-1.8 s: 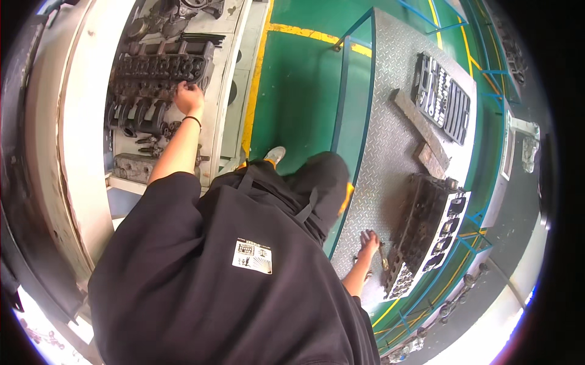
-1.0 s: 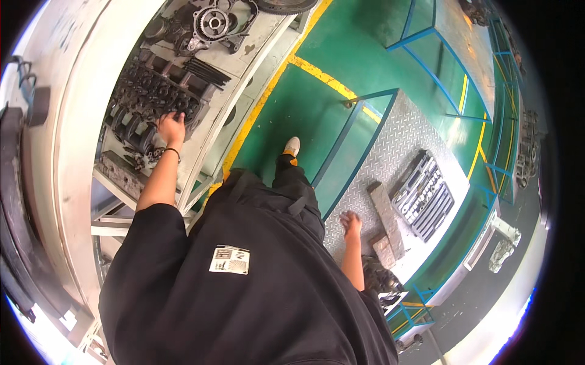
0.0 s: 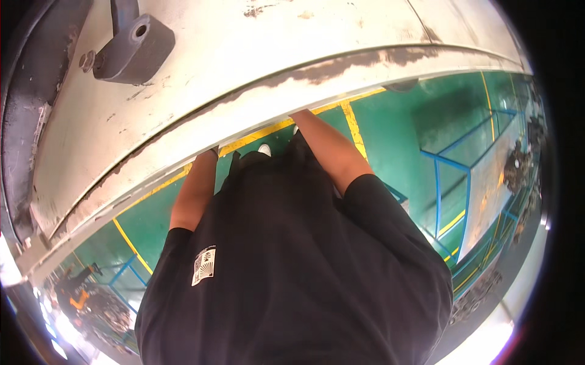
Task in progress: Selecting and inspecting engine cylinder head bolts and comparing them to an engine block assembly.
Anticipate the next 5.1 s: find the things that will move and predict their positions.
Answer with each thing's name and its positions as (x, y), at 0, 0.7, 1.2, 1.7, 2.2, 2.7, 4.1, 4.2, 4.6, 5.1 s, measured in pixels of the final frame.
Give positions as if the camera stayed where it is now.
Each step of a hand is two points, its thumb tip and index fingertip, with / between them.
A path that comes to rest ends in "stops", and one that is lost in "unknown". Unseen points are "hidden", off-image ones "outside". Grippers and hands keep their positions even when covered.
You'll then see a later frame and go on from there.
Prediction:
left hand: (218, 110)/(208, 106) (237, 206)/(237, 204) (256, 237)/(256, 233) (258, 233)/(259, 230) (259, 234)/(260, 231) (260, 236)/(260, 232) (279, 241)/(278, 238) (288, 244)/(289, 240) (275, 242)/(276, 239) (260, 234)/(260, 231)
right hand: (269, 95)/(279, 84) (269, 100)/(264, 88) (266, 91)/(265, 87) (269, 92)/(264, 86) (272, 101)/(265, 93) (275, 107)/(268, 99) (273, 103)/(268, 85) (271, 103)/(268, 87) (265, 103)/(265, 86) (270, 108)/(269, 89)

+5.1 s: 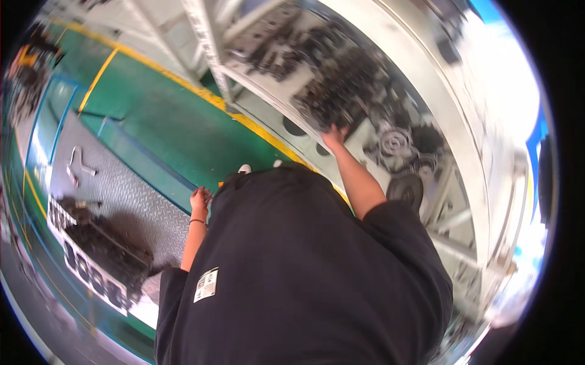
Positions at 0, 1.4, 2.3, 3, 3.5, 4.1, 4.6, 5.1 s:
bundle of long black metal rods: (354, 125) (354, 125) (354, 125) (354, 125) (353, 125) (346, 131) (343, 140) (346, 136)
left hand: (203, 185)/(204, 184) (199, 192)/(200, 189) (189, 179)/(191, 180) (177, 180)/(180, 181) (184, 175)/(187, 176) (190, 180)/(193, 181) (201, 194)/(203, 194) (218, 205)/(220, 204)
right hand: (321, 128)/(333, 120) (321, 118)/(333, 119) (323, 121)/(333, 125) (341, 135)/(354, 139) (342, 130)/(357, 137) (342, 129)/(356, 132) (339, 130)/(350, 129) (339, 133)/(348, 132)

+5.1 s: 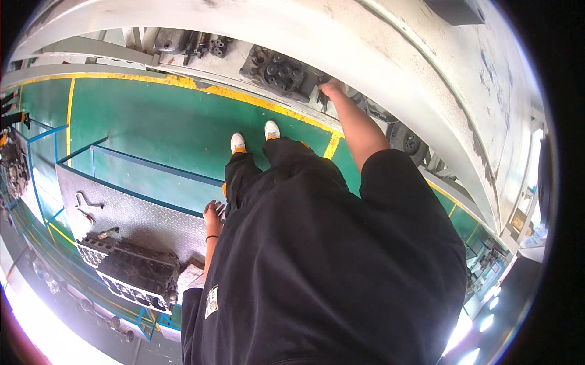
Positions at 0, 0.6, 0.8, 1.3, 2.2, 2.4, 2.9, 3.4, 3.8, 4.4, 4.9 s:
bundle of long black metal rods: (324, 89) (329, 90) (330, 88) (334, 79) (338, 84) (338, 89) (266, 118) (128, 199) (121, 251) (90, 292) (81, 293)
left hand: (211, 200)/(214, 197) (216, 200)/(218, 197) (216, 200)/(219, 197) (219, 200)/(222, 197) (214, 200)/(216, 196) (207, 192)/(209, 189) (184, 158)/(183, 149) (132, 220)/(113, 190) (114, 235)/(119, 233) (88, 268)/(93, 272) (81, 270)/(84, 275)
right hand: (317, 86)/(328, 81) (322, 80)/(330, 82) (326, 81)/(332, 82) (331, 81)/(335, 81) (331, 82)/(332, 87) (331, 95)/(339, 101) (269, 120)/(281, 119) (155, 182)/(156, 173) (133, 229)/(127, 223) (97, 226)/(94, 228) (85, 221)/(86, 222)

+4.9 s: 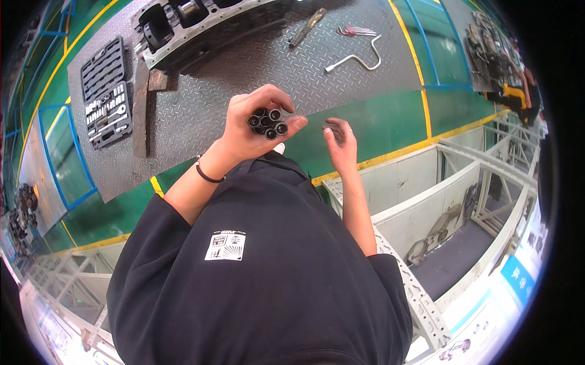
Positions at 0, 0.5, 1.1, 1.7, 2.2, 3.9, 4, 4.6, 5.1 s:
bundle of long black metal rods: (268, 123) (205, 84) (227, 83) (229, 74) (198, 76) (165, 84) stops
single long black metal rod: hidden hidden hidden (239, 66) (234, 72) (261, 18) (286, 7) (317, 17) outside
left hand: (299, 116)/(288, 106) (235, 80)/(225, 74) (235, 88)/(229, 80) (238, 71)/(235, 68) (203, 58)/(204, 60) (172, 79)/(152, 61) stops
right hand: (328, 127)/(330, 119) (290, 91)/(291, 83) (232, 75)/(237, 72) (243, 60)/(247, 60) (250, 60)/(254, 61) (275, 35)/(271, 32) (269, 39)/(264, 32) (272, 29)/(271, 37) outside

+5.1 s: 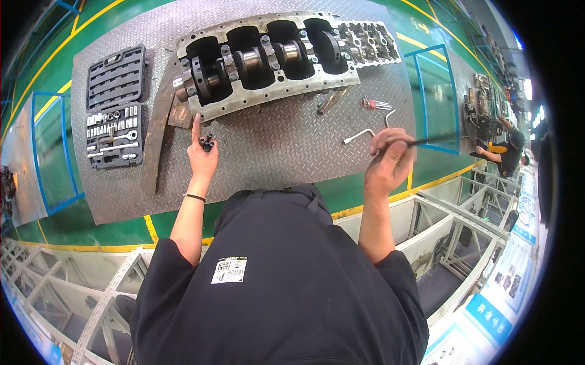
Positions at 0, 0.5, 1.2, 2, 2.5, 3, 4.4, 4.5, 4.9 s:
bundle of long black metal rods: (207, 143) (209, 140) (209, 137) (199, 152) (199, 154) (201, 147) (204, 170) stops
single long black metal rod: (419, 142) (307, 149) (462, 168) (371, 124) (324, 110) (306, 112) (289, 113) (283, 119) (311, 96)
left hand: (213, 139)/(195, 113) (212, 136)/(197, 112) (214, 134)/(197, 112) (170, 127)/(176, 117) (168, 134)/(172, 128) (172, 136)/(175, 122) (178, 147)/(183, 152) (178, 147)/(184, 150) (181, 147)/(187, 148)
right hand: (401, 140)/(389, 139) (310, 164)/(306, 172) (440, 142)/(420, 135) (338, 149)/(335, 156) (313, 138)/(315, 145) (306, 131)/(307, 138) (276, 143)/(284, 146) (271, 137)/(278, 139) (293, 133)/(297, 136)

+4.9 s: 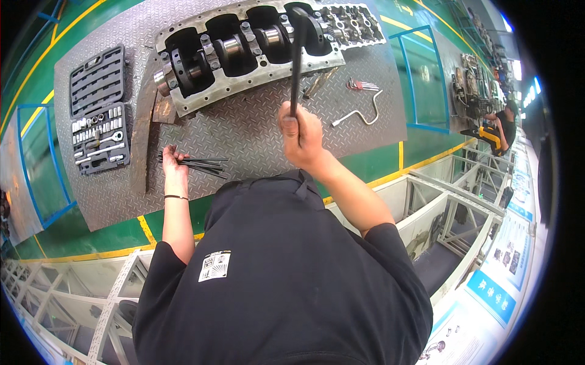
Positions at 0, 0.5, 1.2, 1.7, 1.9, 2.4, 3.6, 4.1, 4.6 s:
bundle of long black metal rods: (194, 164) (191, 163) (174, 147) (181, 143) (183, 146) (184, 154) (189, 158) (190, 159) (192, 162)
single long black metal rod: (295, 78) (363, 90) (296, 91) (292, 95) (290, 97) (262, 94) (317, 76) (292, 88) (294, 68)
left hand: (167, 143)/(174, 143) (165, 145)/(170, 145) (154, 128)/(158, 131) (172, 123)/(179, 129) (177, 129)/(183, 134) (172, 131)/(178, 135) (176, 132)/(182, 135) (178, 136)/(183, 139) (181, 139)/(185, 142)
right hand: (280, 117)/(284, 120) (348, 99)/(336, 98) (291, 114)/(296, 128) (285, 118)/(286, 120) (279, 125)/(280, 128) (268, 127)/(268, 128) (310, 111)/(307, 108) (309, 111)/(308, 98) (313, 74)/(315, 61)

